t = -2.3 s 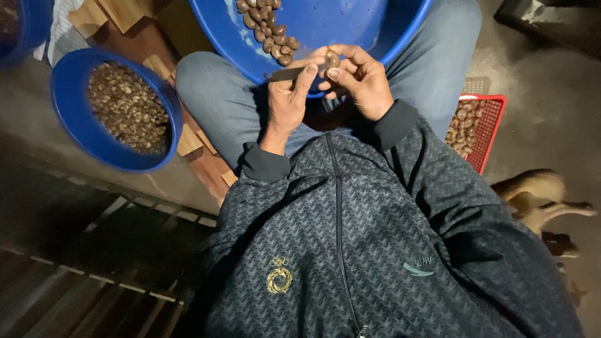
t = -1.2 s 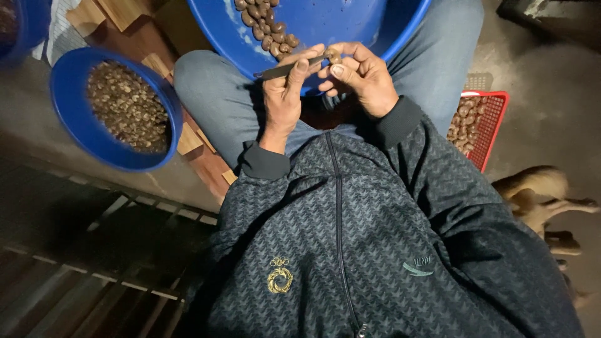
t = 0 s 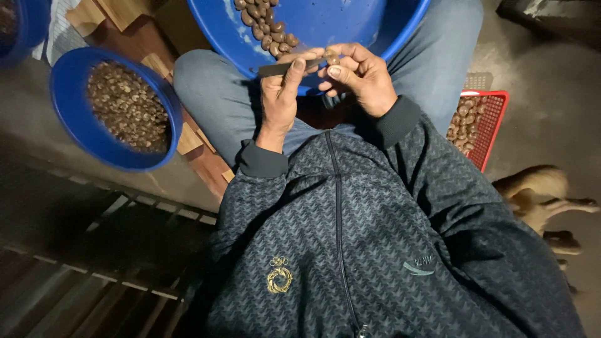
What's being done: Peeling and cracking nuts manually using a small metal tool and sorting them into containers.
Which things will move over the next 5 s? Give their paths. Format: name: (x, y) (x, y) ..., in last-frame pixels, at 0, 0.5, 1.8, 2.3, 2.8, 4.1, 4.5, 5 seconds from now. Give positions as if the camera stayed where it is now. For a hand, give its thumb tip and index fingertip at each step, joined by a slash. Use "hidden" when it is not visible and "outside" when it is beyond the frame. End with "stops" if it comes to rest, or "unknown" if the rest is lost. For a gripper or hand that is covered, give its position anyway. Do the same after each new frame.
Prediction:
small flat metal blade: (286, 68) (287, 67) (270, 53) (224, 59) (219, 65) (268, 67) (278, 89) (264, 100)
brown nut: hidden hidden hidden hidden hidden (336, 65) (332, 72) (316, 78)
left hand: (302, 63)/(314, 54) (302, 64)/(313, 57) (276, 52)/(290, 41) (228, 55)/(246, 34) (216, 61)/(238, 46) (283, 59)/(293, 52) (301, 85)/(310, 77) (282, 94)/(291, 83)
right hand: (333, 71)/(329, 50) (332, 73)/(330, 50) (495, 83)/(499, 78) (499, 81)/(527, 69) (298, 61)/(287, 43) (333, 67)/(338, 51) (335, 84)/(333, 59) (321, 93)/(315, 68)

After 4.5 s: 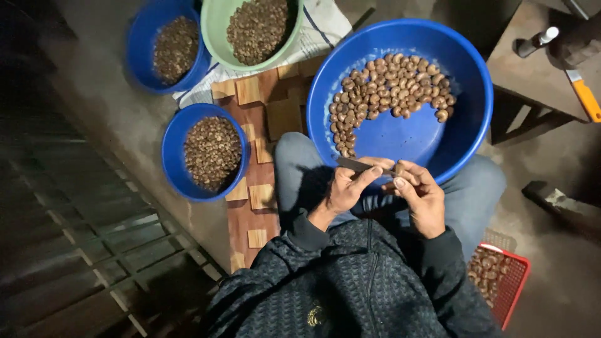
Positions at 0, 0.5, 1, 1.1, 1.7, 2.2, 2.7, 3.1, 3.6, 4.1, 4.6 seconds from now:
small flat metal blade: (363, 167) (352, 170) (351, 168) (353, 169) (364, 171) (369, 173) (368, 169) (367, 161) (373, 166) (370, 162) (369, 161)
brown nut: (399, 172) (388, 171) (387, 168) (390, 166) (407, 166) (411, 168) (412, 169) (411, 165) stops
left hand: (381, 171)/(389, 167) (367, 171)/(375, 167) (369, 168)/(376, 166) (373, 169)/(379, 166) (388, 171)/(398, 166) (392, 172)/(401, 167) (391, 168)/(400, 163) (394, 164)/(402, 159) (399, 168)/(405, 166) (394, 163)/(401, 160) (396, 162)/(403, 158)
right hand: (399, 180)/(402, 163) (388, 182)/(389, 164) (389, 180)/(391, 161) (390, 179)/(393, 160) (404, 178)/(413, 154) (407, 181)/(417, 156) (406, 180)/(418, 156) (410, 178)/(419, 153) (423, 177)/(422, 154) (422, 173)/(419, 151) (414, 176)/(418, 150)

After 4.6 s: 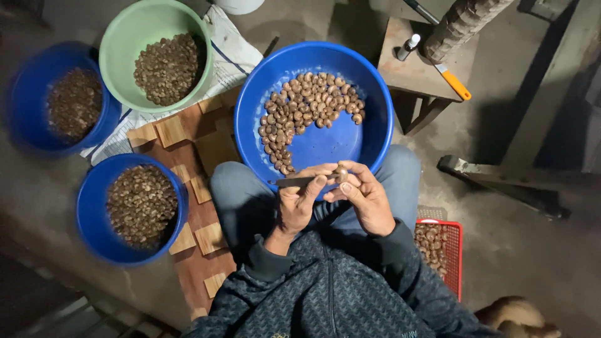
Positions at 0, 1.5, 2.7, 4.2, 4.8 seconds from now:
small flat metal blade: (301, 181) (298, 188) (303, 195) stops
brown nut: (341, 175) (338, 185) (334, 190) stops
left hand: (324, 176)/(329, 171) (317, 184)/(322, 177) (324, 192)/(328, 186) stops
right hand: (344, 185)/(341, 162) (340, 195)/(344, 174) (335, 196)/(340, 184) (337, 194)/(342, 182) (345, 194)/(336, 179)

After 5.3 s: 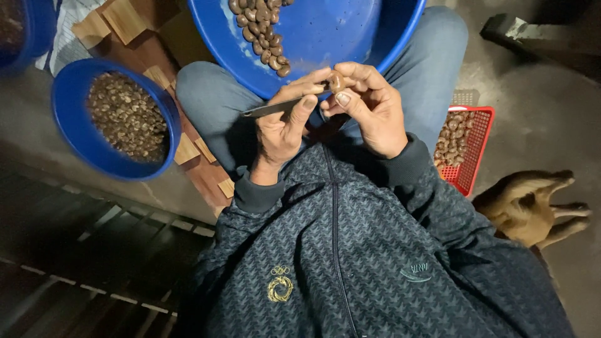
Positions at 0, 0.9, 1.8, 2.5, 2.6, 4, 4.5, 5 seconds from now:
small flat metal blade: (284, 105) (292, 106) (253, 88) (207, 80) (210, 76) (269, 104) (276, 121) (302, 108)
brown nut: hidden hidden hidden hidden hidden (312, 84) (318, 93) (346, 82)
left hand: (313, 98)/(318, 88) (321, 94)/(327, 87) (273, 84)/(279, 70) (213, 75)/(224, 50) (219, 72)/(225, 51) (284, 94)/(297, 85) (302, 112)/(310, 100) (337, 102)/(345, 90)
right hand: (341, 99)/(340, 68) (333, 99)/(337, 72) (464, 146)/(475, 148) (292, 67)/(279, 48) (289, 74)/(289, 62) (309, 98)/(307, 68) (310, 113)/(310, 79) (339, 96)/(345, 62)

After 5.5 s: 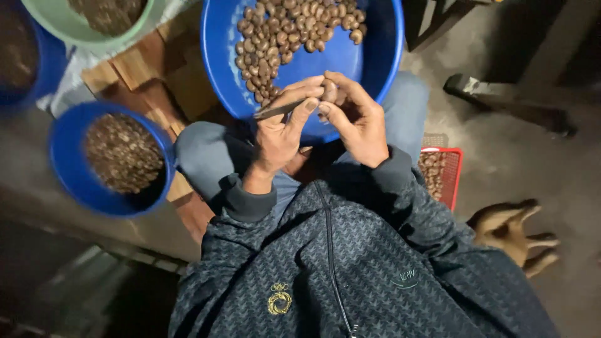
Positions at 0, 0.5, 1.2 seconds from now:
small flat metal blade: (285, 108) (262, 110) (274, 101)
brown nut: (328, 91) (314, 88) (323, 91)
left hand: (315, 101)/(322, 92) (285, 97)/(292, 83) (298, 98)/(306, 88)
right hand: (322, 106)/(327, 74) (311, 105)/(312, 72) (326, 104)/(317, 79)

